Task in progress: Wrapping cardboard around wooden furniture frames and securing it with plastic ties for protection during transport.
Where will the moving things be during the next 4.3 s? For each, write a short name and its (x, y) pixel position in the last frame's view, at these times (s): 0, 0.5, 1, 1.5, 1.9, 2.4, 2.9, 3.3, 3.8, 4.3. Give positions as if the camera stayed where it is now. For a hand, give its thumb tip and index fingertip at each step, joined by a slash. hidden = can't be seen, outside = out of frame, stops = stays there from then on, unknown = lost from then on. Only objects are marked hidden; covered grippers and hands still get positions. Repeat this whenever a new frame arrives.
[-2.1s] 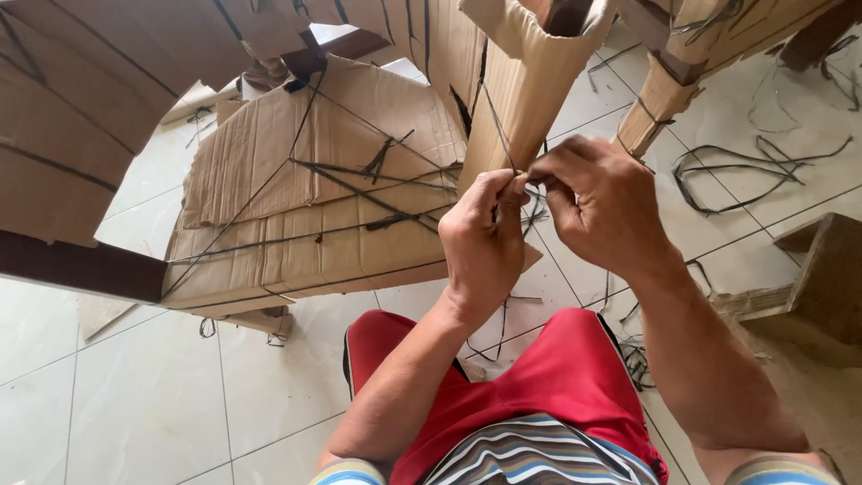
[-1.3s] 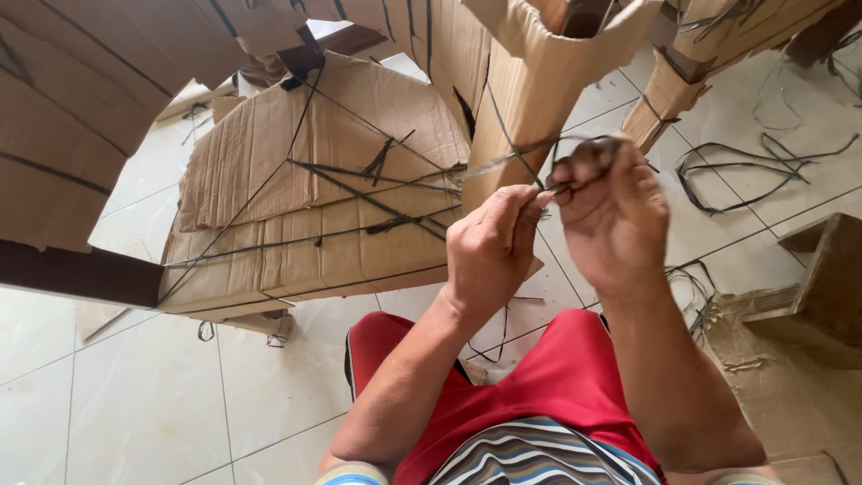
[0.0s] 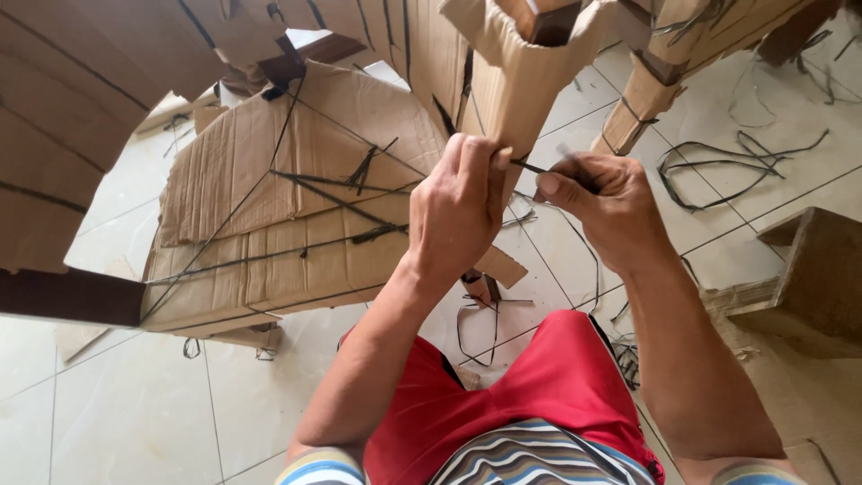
black plastic tie: (523, 163) (518, 133) (512, 135) (510, 147) (512, 149) (511, 143) (506, 157) (502, 158) stops
left hand: (507, 154)/(495, 159) (515, 140)/(473, 194) (481, 135)/(438, 190) (457, 160)/(481, 148) (478, 151)/(479, 162) (479, 169)/(491, 163) (503, 183)/(513, 182) (493, 192)/(501, 204) (481, 184)/(484, 169) (484, 182)/(464, 169)
right hand: (536, 177)/(541, 191) (588, 106)/(595, 153) (594, 106)/(602, 151) (563, 186)/(543, 168) (576, 192)/(549, 179) (549, 209)/(531, 158) (519, 226)/(505, 166) (551, 194)/(504, 160) (518, 196)/(501, 156) (521, 177)/(501, 161)

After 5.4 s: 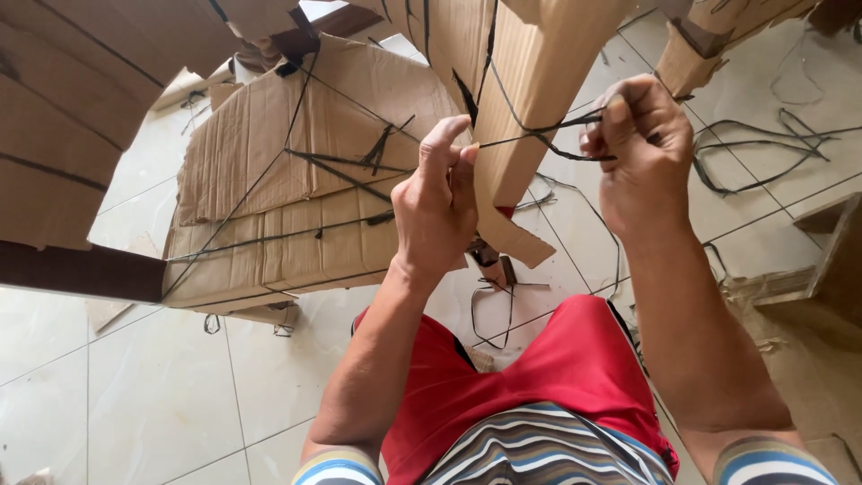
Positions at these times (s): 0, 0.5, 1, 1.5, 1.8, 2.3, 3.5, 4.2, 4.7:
black plastic tie: (508, 318) (508, 318) (508, 318) (508, 318) (508, 318) (513, 308) (496, 350) (584, 348) (551, 344)
cardboard sleeve: (539, 88) (539, 88) (519, 117) (520, 124) (474, 110) (448, 116) (521, 164) (515, 192) (514, 197)
left hand: (466, 153)/(461, 127) (452, 171)/(432, 137) (529, 219)/(467, 166) (507, 203)/(476, 176) (501, 210)/(461, 182) (496, 216)/(462, 193) (513, 203)/(484, 171) (512, 208)/(482, 173) (514, 207)/(476, 177)
right hand: (611, 96)/(612, 111) (627, 100)/(624, 108) (520, 271)/(528, 238) (503, 227)/(527, 186) (519, 266)/(514, 250) (538, 298)/(539, 284) (500, 432)/(508, 432) (657, 396)/(666, 406) (572, 354)/(575, 347)

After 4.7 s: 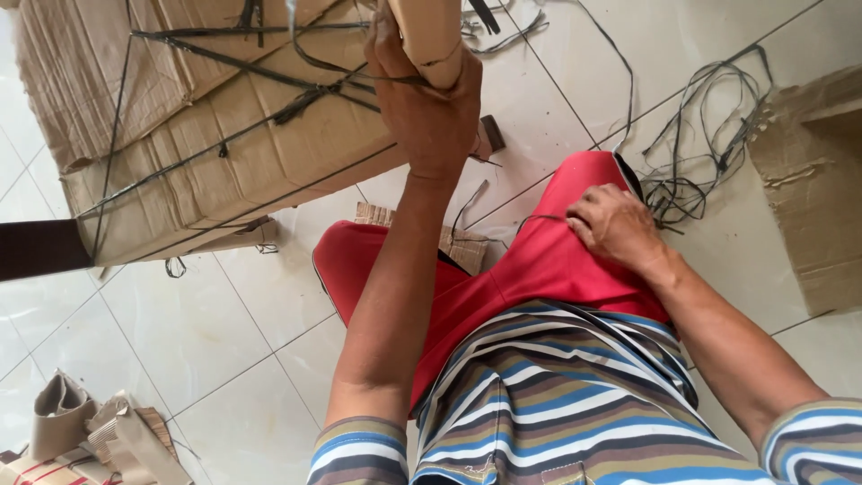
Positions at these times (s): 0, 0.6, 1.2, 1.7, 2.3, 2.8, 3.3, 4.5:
black plastic tie: (541, 217) (536, 210) (502, 202) (464, 183) (472, 150) (423, 237) (413, 231) (463, 208)
cardboard sleeve: (431, 38) (406, 7) stops
left hand: (458, 50)/(386, 11) (527, 211)/(535, 215) (490, 186)/(505, 193) (470, 179)/(490, 183) (443, 178)/(461, 189) (378, 163)/(398, 169) (357, 174)/(372, 169) (459, 202)/(469, 223)
right hand: (566, 224)/(570, 215) (561, 187)/(552, 206) (523, 201)/(517, 204) (474, 179)/(460, 165) (534, 95)/(529, 94) (438, 236)/(421, 232) (444, 241)/(459, 261) (496, 162)/(487, 189)

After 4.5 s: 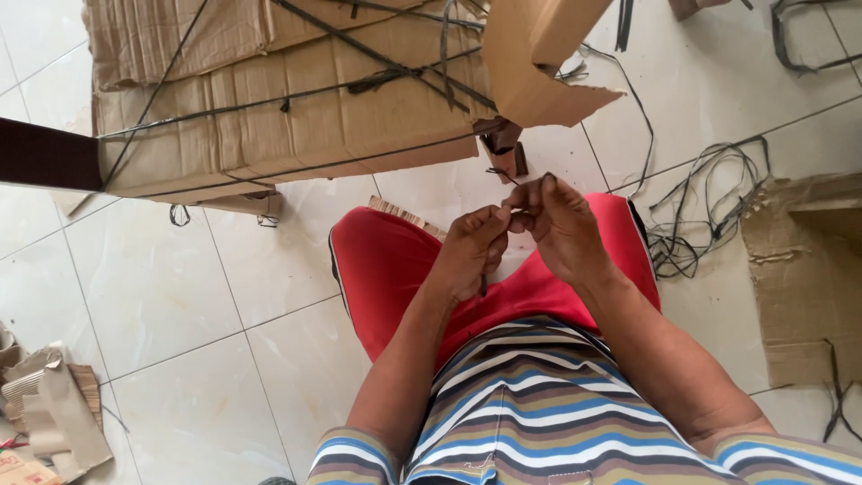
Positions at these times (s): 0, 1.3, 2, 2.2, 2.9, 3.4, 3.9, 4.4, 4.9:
black plastic tie: (512, 213) (469, 92) (526, 94) (544, 100) (575, 28) (567, 72) (542, 100) (526, 124) (546, 129)
cardboard sleeve: (539, 51) outside outside outside outside outside stops
left hand: (508, 207)/(512, 229) (437, 51)/(446, 55) (556, 91)/(546, 20) (570, 74)/(526, 20) (563, 69)/(520, 13) (549, 94)/(510, 85) (519, 95)/(543, 121) (522, 100)/(548, 110) (537, 98)/(556, 115)
right hand: (550, 178)/(534, 202) (508, 74)/(532, 57) (506, 88)/(532, 81) (524, 97)/(545, 81) (577, 37)/(567, 38) (561, 98)/(556, 95) (549, 136)/(541, 128) (525, 156)/(517, 139) (522, 171)/(527, 153)

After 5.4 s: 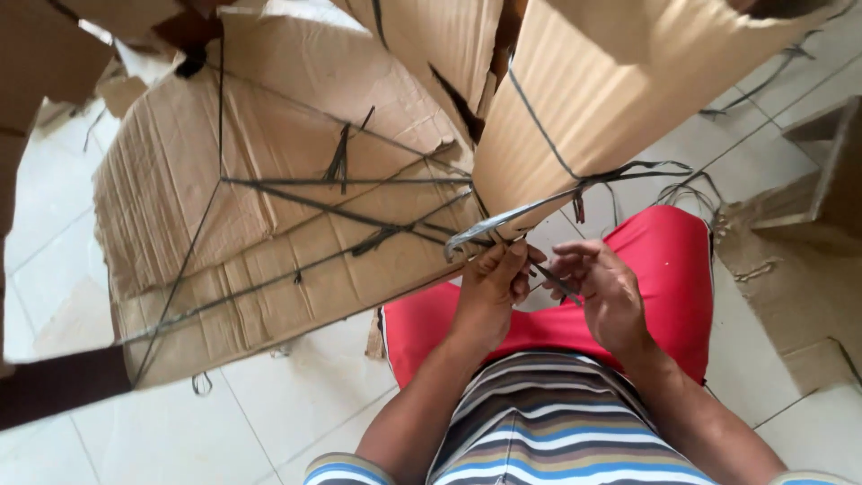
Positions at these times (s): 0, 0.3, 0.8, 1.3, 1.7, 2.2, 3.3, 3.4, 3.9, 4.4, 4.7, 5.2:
black plastic tie: (541, 269) (534, 257) (537, 248) (531, 260) (531, 255) (528, 260) (518, 246) (517, 247) (519, 247) (525, 249) (518, 247) (531, 252)
left hand: (521, 242)/(541, 255) (526, 242)/(545, 255) (531, 240)/(536, 262) (526, 243)/(517, 256) (522, 242)/(513, 263) (524, 248)/(508, 263) (520, 253)/(522, 249) (523, 251)/(524, 245) (525, 259)/(530, 251) (531, 257)/(536, 260) stops
right hand: (592, 260)/(558, 248) (543, 274)/(549, 242) (549, 261)/(546, 256) (550, 272)/(545, 280) (551, 249)/(550, 272) (552, 269)/(547, 273) (536, 253)/(532, 243) (526, 258)/(534, 242) (525, 253)/(529, 244) (548, 243)/(538, 246) (526, 252)/(532, 243) (567, 229)/(561, 238)

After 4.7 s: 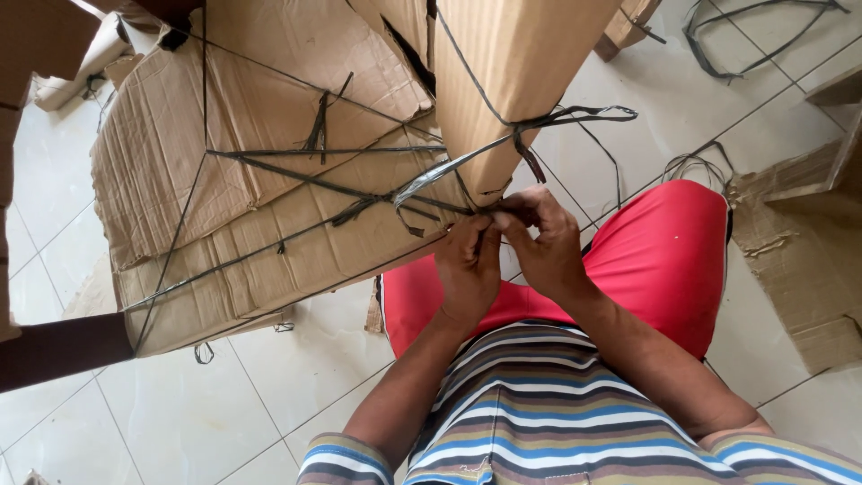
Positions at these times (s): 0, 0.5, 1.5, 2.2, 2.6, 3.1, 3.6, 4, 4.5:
left hand: (496, 218)/(498, 226) (497, 218)/(501, 225) (477, 213)/(477, 227) (471, 218)/(475, 213) (487, 216)/(500, 217) (488, 218)/(503, 223) (486, 220)/(498, 229) (475, 216)/(491, 225) (487, 221)/(501, 233)
right hand: (496, 215)/(505, 206) (538, 191)/(533, 200) (525, 182)/(514, 207) (529, 221)/(523, 236) (511, 237)/(513, 260) (507, 241)/(500, 210) (504, 225)/(490, 233) (529, 214)/(521, 233) (523, 217)/(517, 236)

